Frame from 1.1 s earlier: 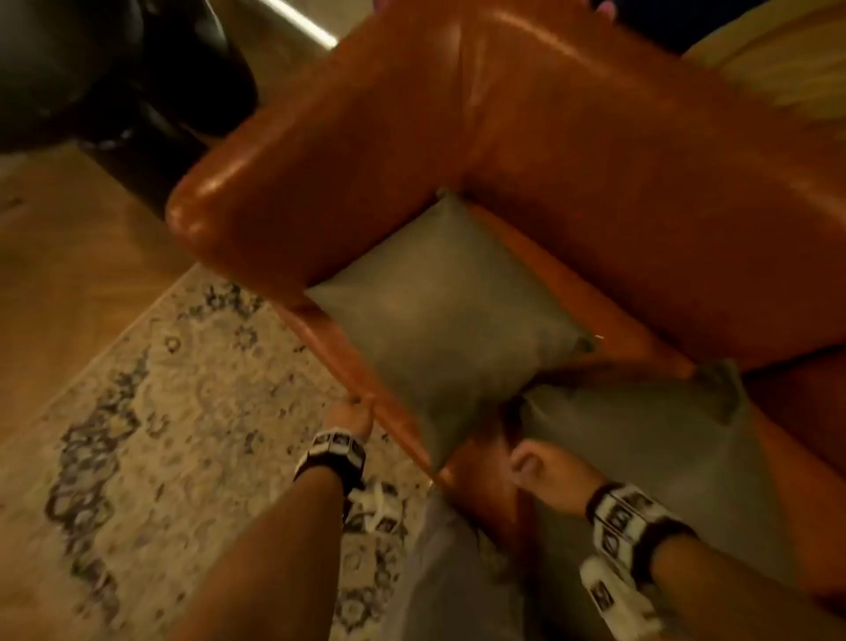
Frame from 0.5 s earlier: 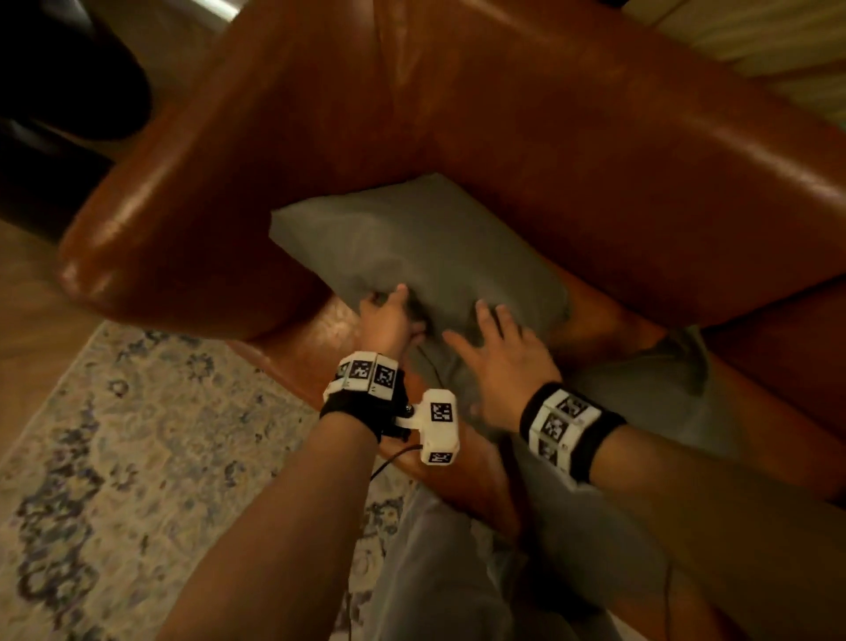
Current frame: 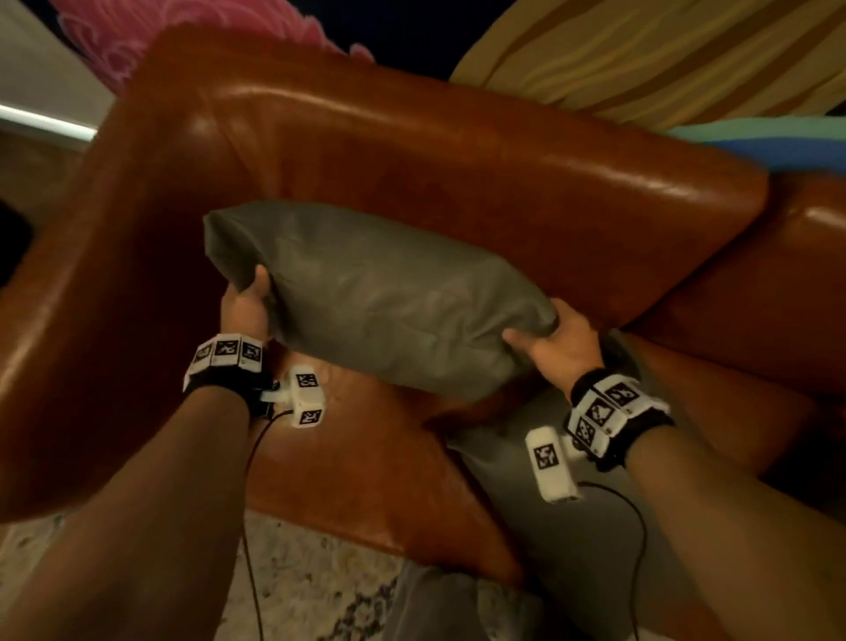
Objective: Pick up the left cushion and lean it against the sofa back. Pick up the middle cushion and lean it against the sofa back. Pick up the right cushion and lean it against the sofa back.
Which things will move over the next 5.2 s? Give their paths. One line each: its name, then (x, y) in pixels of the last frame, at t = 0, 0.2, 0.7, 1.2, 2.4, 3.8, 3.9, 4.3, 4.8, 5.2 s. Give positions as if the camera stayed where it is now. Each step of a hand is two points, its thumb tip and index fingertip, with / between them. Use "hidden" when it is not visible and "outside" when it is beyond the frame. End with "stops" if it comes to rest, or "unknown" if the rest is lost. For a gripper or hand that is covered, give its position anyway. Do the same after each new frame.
grey-green square cushion: (383, 297) (438, 294) (409, 275) (371, 293) stops
grey-green square cushion: (575, 509) (575, 509) (575, 509) (616, 480) (685, 479) (675, 346) stops
left hand: (269, 260)/(263, 262) (312, 248)/(310, 245) (335, 271)/(333, 264) (500, 522)/(468, 478) (619, 415)/(582, 406) outside outside outside/(811, 561) (833, 476)/(771, 454) outside
right hand: (503, 332)/(524, 314) (569, 253)/(583, 269) (559, 269)/(562, 270) (688, 444)/(704, 430) (810, 480)/(815, 476) outside outside outside outside outside

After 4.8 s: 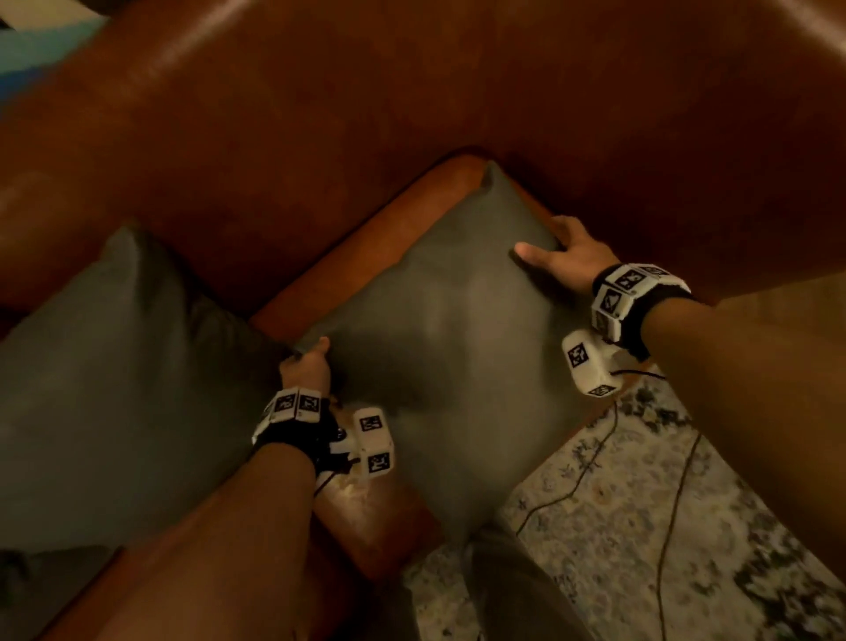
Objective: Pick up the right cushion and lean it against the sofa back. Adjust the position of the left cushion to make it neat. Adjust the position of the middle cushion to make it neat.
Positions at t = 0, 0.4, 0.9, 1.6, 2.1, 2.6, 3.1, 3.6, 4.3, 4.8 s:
grey-green square cushion: (40, 588) (40, 588) (40, 588) (40, 588) outside outside outside stops
grey-green square cushion: (119, 403) (119, 403) (119, 403) (119, 403) (119, 403) (119, 403) (119, 403) (19, 454) (78, 423) (106, 411)
grey-green square cushion: (456, 350) (320, 184) (288, 217) stops
left hand: (328, 337)/(309, 355) (172, 239)/(128, 237) (238, 411)/(241, 405) outside outside outside outside outside outside (116, 569)/(130, 560)
right hand: (515, 244)/(552, 220) (441, 146)/(476, 87) (426, 303)/(428, 288) outside outside outside (71, 544)/(95, 560) (43, 344)/(133, 308) (82, 344)/(150, 303) (309, 486)/(290, 486)

